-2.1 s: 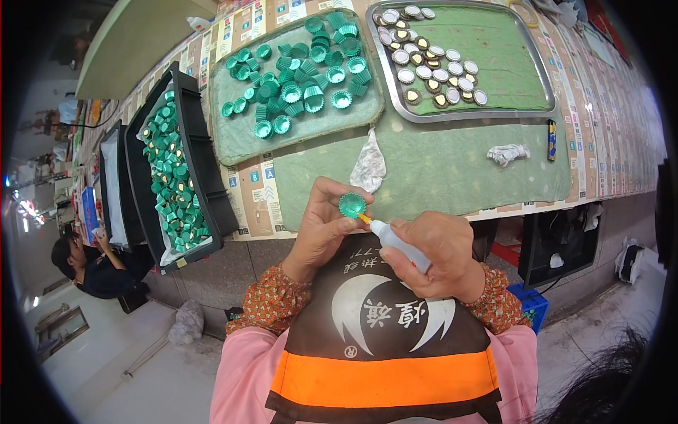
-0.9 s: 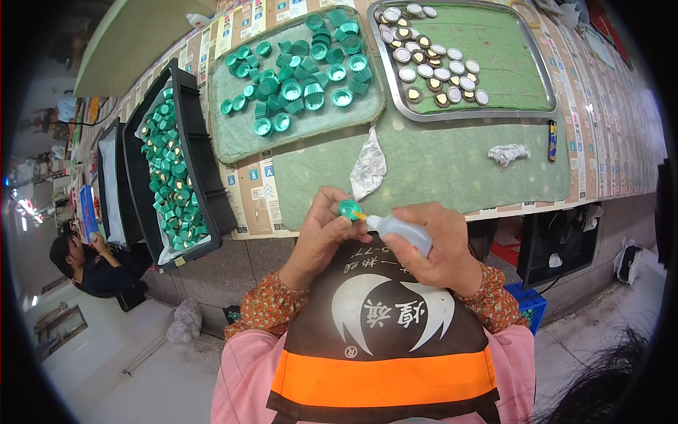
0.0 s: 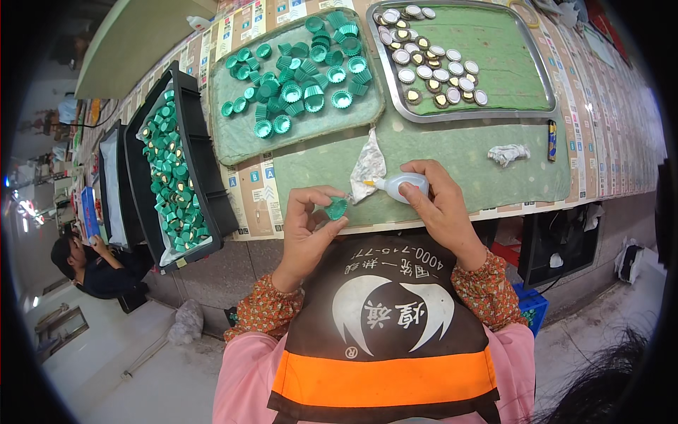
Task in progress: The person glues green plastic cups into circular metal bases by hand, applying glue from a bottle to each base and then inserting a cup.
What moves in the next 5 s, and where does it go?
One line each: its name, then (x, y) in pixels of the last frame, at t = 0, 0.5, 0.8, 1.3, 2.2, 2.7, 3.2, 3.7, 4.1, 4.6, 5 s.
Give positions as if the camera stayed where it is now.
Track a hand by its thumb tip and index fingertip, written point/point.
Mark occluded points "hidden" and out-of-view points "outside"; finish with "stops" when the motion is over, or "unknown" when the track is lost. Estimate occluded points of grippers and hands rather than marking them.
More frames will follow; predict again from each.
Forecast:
green fluted cup: (336, 208) (333, 192) (340, 190) (349, 189) (353, 195) (360, 198) (364, 205) (366, 207) (364, 211) stops
round brown and gold disc: (412, 95) (412, 95) (413, 95) (428, 121) (453, 177) (441, 185) (382, 209) (380, 209) (375, 212) stops
left hand: (343, 221)/(325, 200) (334, 206)/(327, 178) (335, 200)/(338, 173) (343, 196)/(349, 175) (340, 196)/(359, 178) (346, 203)/(364, 180) (353, 208)/(372, 191) (364, 216)/(366, 192) (356, 211)/(363, 197) (360, 211)/(376, 197) (362, 213)/(379, 201)
right hand: (406, 188)/(409, 171) (432, 118)/(435, 104) (419, 99)/(422, 87) (455, 157)/(466, 156) (458, 187)/(458, 168) (443, 199)/(447, 176) (389, 223)/(385, 193) (383, 223)/(385, 197) (381, 225)/(378, 200) (383, 227)/(378, 203) (384, 230)/(377, 203)

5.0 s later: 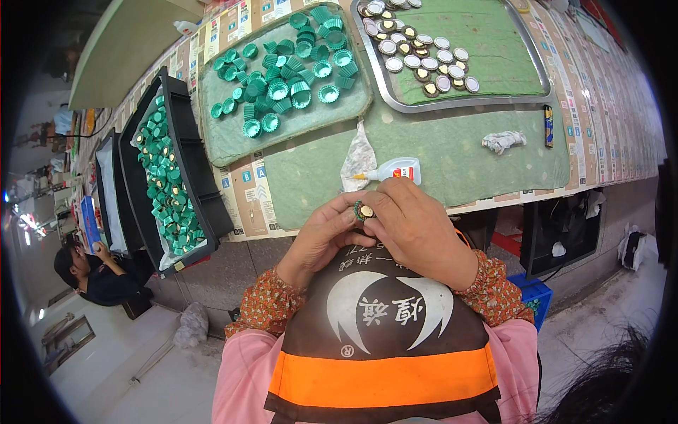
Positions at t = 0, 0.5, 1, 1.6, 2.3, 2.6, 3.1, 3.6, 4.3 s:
white glue bottle with yellow nozzle: (397, 171) (397, 171) (397, 171) (397, 171) (397, 171) (390, 174) (401, 169) (400, 186) (389, 151)
green fluted cup: (360, 210) (361, 212) (360, 212) (361, 215) (159, 190) hidden hidden hidden hidden
green fluted cup: (301, 99) (301, 99) (301, 99) (301, 99) (301, 99) (301, 99) (322, 122) (300, 155) (345, 163)
round brown and gold disc: (367, 211) (366, 216) (361, 217) (361, 218) (159, 191) hidden hidden hidden hidden
stained white rag: (358, 158) (358, 158) (358, 158) (358, 158) (358, 158) (358, 158) (345, 146) (340, 148) (365, 151)
left hand: (354, 209)/(372, 196) (360, 219)/(371, 196) (361, 216)/(360, 199) (362, 219)/(358, 207) (169, 191)/(177, 173) (270, 136)/(271, 127) (320, 141)/(318, 130) (302, 172)/(297, 161) (344, 174)/(341, 164)
right hand: (377, 224)/(368, 197) (377, 228)/(372, 208) (374, 224)/(378, 205) (364, 223)/(375, 215) (406, 193)/(407, 190) (406, 186)/(402, 164) (402, 187)/(394, 154) (417, 193)/(405, 170) (372, 160)/(380, 147)

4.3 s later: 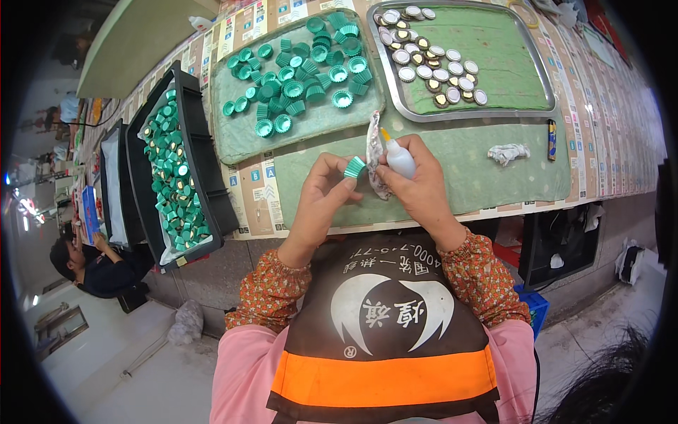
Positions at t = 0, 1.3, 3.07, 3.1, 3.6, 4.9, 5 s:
white glue bottle with yellow nozzle: (398, 158) (383, 195) (409, 192) (408, 193) (415, 190) (402, 234) (402, 234)
green fluted cup: (355, 167) (332, 200) (386, 203) (385, 205) (359, 191) (361, 202) (361, 202)
stained white rag: (375, 157) (363, 191) (373, 159) stops
left hand: (353, 178)/(351, 169) (320, 213)/(322, 205) (375, 220)/(376, 188) (377, 221)/(379, 188) (351, 195)/(363, 177) (352, 207)/(367, 180) (352, 207)/(367, 182)
right hand: (381, 166)/(389, 154) (382, 197)/(378, 184) (396, 195)/(407, 184) (394, 197)/(405, 184) (403, 201)/(409, 175) (388, 238)/(397, 220) (388, 238)/(396, 220)

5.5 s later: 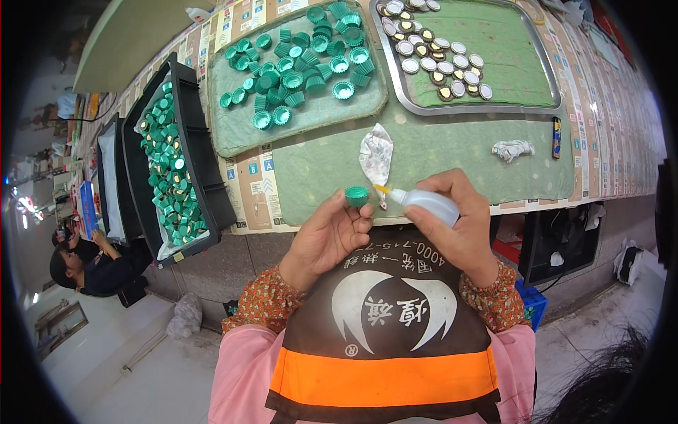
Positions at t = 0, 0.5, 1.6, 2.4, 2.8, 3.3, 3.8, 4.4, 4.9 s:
white glue bottle with yellow nozzle: (428, 205) (425, 187) (417, 166) stops
green fluted cup: (356, 196) (348, 192) (346, 186) (359, 186) (361, 188) (365, 192) (366, 200) (366, 206) (367, 214)
round brown and gold disc with white back: (457, 89) (457, 89) (457, 89) (457, 154) (458, 156) (456, 159) (377, 204) (372, 209) (369, 217)
left hand: (338, 191)/(366, 194) (347, 202)/(345, 178) (339, 194)/(344, 172) (347, 187)/(362, 172) (349, 191)/(365, 175) (350, 194)/(369, 178) (354, 200)/(374, 183) (359, 208)/(376, 189) (368, 214)/(375, 197)
right hand: (410, 211)/(422, 192) (418, 188)/(422, 174) (466, 106)/(469, 93) (474, 158)/(467, 148) (469, 166)/(466, 145) (461, 169)/(461, 149) (386, 218)/(381, 189) (383, 224)/(376, 196) (375, 229)/(380, 210)

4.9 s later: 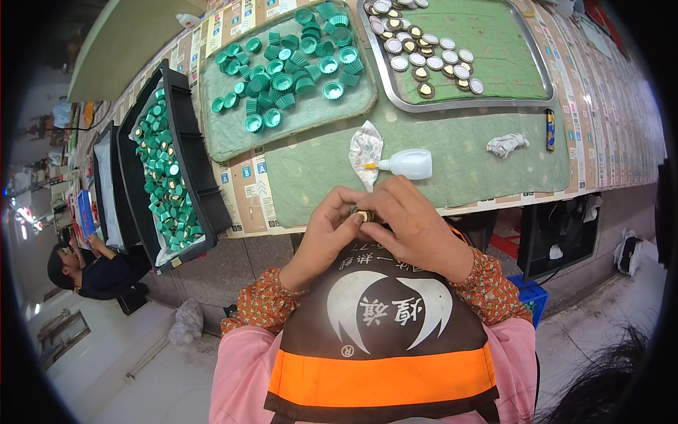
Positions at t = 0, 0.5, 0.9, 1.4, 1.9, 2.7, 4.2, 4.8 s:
white glue bottle with yellow nozzle: (409, 163) (409, 163) (409, 163) (408, 165) (405, 165) (399, 183) (401, 233) (423, 196)
green fluted cup: (271, 118) (271, 118) (271, 118) (271, 118) (272, 117) (376, 207) (362, 197) (342, 194)
left hand: (362, 213)/(369, 196) (362, 218)/(363, 203) (349, 207)/(349, 195) (181, 166)/(189, 143) (272, 118)/(268, 111) (363, 196)/(373, 185) (350, 199)/(370, 180) (328, 191)/(344, 191)
right hand: (369, 228)/(373, 209) (369, 226)/(384, 214) (372, 219)/(382, 209) (423, 178)/(426, 161) (420, 178)/(412, 149) (385, 196)/(392, 172) (390, 236)/(396, 220) (410, 196)/(422, 184)

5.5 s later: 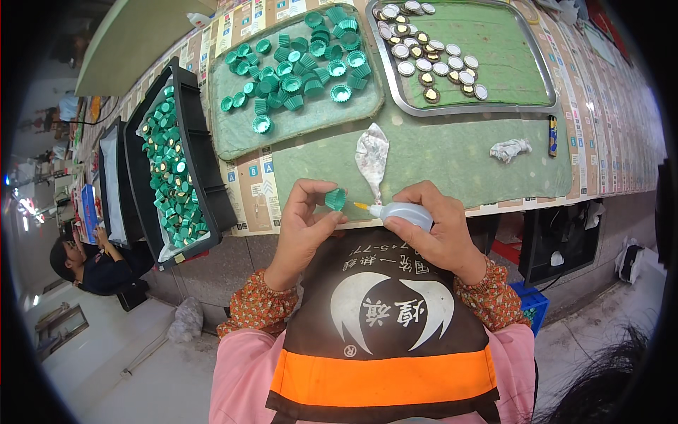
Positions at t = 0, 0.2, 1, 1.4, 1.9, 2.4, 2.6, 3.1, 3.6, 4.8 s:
white glue bottle with yellow nozzle: (406, 216) (413, 207) (413, 169) stops
green fluted cup: (335, 199) (334, 202) (337, 190) (350, 192) (354, 188) (353, 192) (354, 191) (359, 195) (362, 205) (366, 208)
round brown and gold disc: (431, 95) (431, 95) (431, 95) (430, 93) (449, 152) (449, 154) (450, 158) (418, 181) (370, 207) (366, 213)
left hand: (341, 213)/(333, 187) (341, 216)/(329, 191) (333, 201)/(333, 174) (346, 203)/(347, 175) (349, 197)/(353, 174) (344, 194)/(357, 178) (344, 192)/(357, 179) (346, 196)/(365, 180) (353, 205)/(369, 188) (368, 211)/(369, 199)
right hand: (392, 220)/(401, 204) (401, 208)/(408, 194) (434, 127)/(442, 114) (435, 94)/(443, 87) (465, 160)/(474, 164) (460, 163)/(456, 147) (457, 167)/(459, 149) (428, 195)/(428, 168) (384, 222)/(374, 194) (381, 222)/(386, 203)

